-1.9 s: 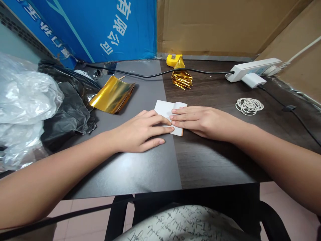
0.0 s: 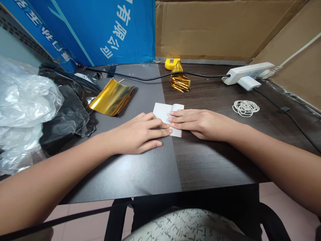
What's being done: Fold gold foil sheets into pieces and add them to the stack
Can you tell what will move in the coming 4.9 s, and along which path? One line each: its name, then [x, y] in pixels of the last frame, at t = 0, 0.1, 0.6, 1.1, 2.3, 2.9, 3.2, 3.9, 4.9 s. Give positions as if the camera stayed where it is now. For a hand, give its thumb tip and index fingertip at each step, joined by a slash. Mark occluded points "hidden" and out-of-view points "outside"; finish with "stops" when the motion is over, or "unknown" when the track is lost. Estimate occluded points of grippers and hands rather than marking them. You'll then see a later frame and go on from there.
left hand: [162, 146]/[172, 133] [162, 146]/[172, 133] [163, 146]/[171, 136] [161, 147]/[171, 137] [158, 133]/[160, 124] [162, 135]/[160, 125] [162, 130]/[159, 124] [163, 122]/[167, 114] [164, 141]/[174, 128]
right hand: [185, 126]/[169, 129] [185, 126]/[169, 128] [185, 123]/[166, 121] [176, 120]/[170, 110] [175, 130]/[162, 114] [178, 127]/[168, 125] [177, 127]/[168, 127] [175, 129]/[168, 127] [178, 130]/[176, 130]

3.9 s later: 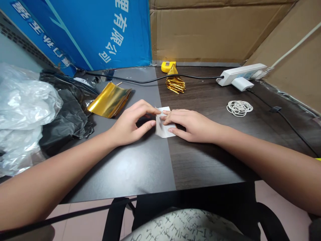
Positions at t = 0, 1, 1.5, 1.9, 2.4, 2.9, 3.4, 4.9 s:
left hand: [157, 122]/[161, 115] [158, 141]/[168, 128] [160, 143]/[170, 130] [160, 143]/[171, 129] [159, 143]/[170, 130] [159, 143]/[171, 130] [159, 144]/[170, 131] [150, 117]/[155, 112]
right hand: [170, 129]/[163, 128] [172, 130]/[171, 130] [173, 130]/[172, 132] [172, 130]/[172, 131] [172, 130]/[172, 131] [172, 131]/[171, 131] [171, 131]/[167, 130] [170, 131]/[168, 135]

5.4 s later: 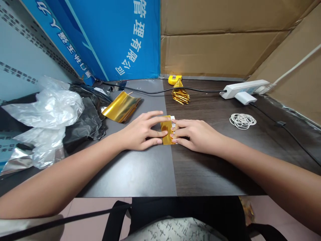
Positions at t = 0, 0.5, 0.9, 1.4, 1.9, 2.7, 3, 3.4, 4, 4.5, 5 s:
gold foil sheet with white backing: [168, 131] [168, 131] [170, 132] [168, 140] [169, 145] [171, 148] [170, 148] [170, 149] stops
left hand: [161, 140]/[167, 134] [162, 155]/[165, 156] [161, 135]/[167, 131] [162, 135]/[156, 130] [160, 136]/[160, 132] [161, 142]/[165, 142] [160, 141]/[163, 141] [160, 142]/[162, 142] [161, 139]/[160, 140] [161, 145]/[163, 143] [161, 147]/[163, 143]
right hand: [174, 139]/[172, 141] [174, 139]/[174, 140] [172, 139]/[171, 138] [172, 138]/[169, 140] [171, 143]/[167, 143] [171, 139]/[167, 140] [171, 138]/[167, 141] [169, 138]/[166, 141] [169, 138]/[169, 141] [171, 139]/[165, 142] [171, 143]/[166, 145]

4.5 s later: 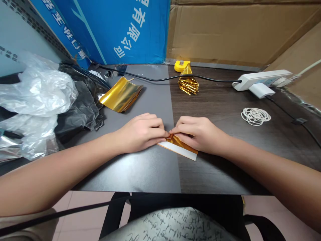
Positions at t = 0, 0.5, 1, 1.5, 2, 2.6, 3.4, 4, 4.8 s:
gold foil sheet with white backing: [177, 145] [177, 146] [177, 146] [176, 146] [176, 145] [176, 146] [176, 146] [179, 144] [167, 144]
left hand: [166, 139]/[166, 137] [165, 141]/[168, 137] [164, 139]/[167, 140] [162, 136]/[162, 141] [162, 138]/[164, 141] [162, 138]/[162, 141] [154, 131]/[155, 143] [159, 134]/[160, 143] [156, 128]/[167, 125]
right hand: [176, 133]/[170, 136] [177, 137]/[170, 138] [178, 138]/[172, 140] [177, 140]/[169, 141] [177, 140]/[169, 141] [177, 140]/[168, 143] [178, 141]/[168, 144] [189, 131]/[176, 137] [186, 136]/[173, 141]

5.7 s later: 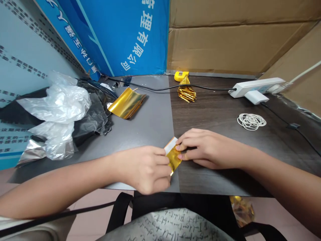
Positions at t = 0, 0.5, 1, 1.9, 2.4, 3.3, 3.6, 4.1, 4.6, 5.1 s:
gold foil sheet with white backing: [172, 156] [171, 138] [167, 139] stops
left hand: [171, 182]/[158, 181] [167, 149]/[160, 148] [168, 145]/[160, 143] [163, 139]/[156, 140] [162, 137]/[155, 141] [162, 137]/[155, 141] [162, 138]/[155, 141] [161, 140]/[153, 140] [160, 148]/[163, 142] [162, 146]/[162, 143]
right hand: [187, 155]/[181, 162] [179, 147]/[168, 152] [170, 144]/[171, 149] [171, 143]/[174, 148] [171, 141]/[175, 148] [170, 141]/[176, 149] [170, 142]/[170, 144] [169, 141]/[171, 148] [169, 142]/[170, 148] [173, 143]/[168, 147]

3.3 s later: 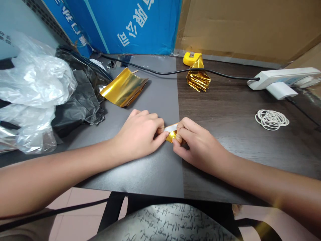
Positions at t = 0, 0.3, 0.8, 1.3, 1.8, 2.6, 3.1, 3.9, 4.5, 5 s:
left hand: [166, 132]/[157, 136] [165, 133]/[157, 136] [164, 135]/[155, 134] [163, 146]/[167, 139] [166, 143]/[165, 139] [164, 144]/[162, 142] [165, 145]/[163, 144] [166, 138]/[167, 140] [167, 149]/[169, 153] [167, 147]/[170, 153]
right hand: [176, 138]/[182, 147] [176, 138]/[175, 142] [174, 138]/[177, 146] [175, 139]/[174, 145] [180, 141]/[173, 144] [182, 142]/[171, 144] [182, 143]/[171, 145] [178, 149]/[168, 149] [182, 149]/[172, 151] [187, 163]/[173, 153]

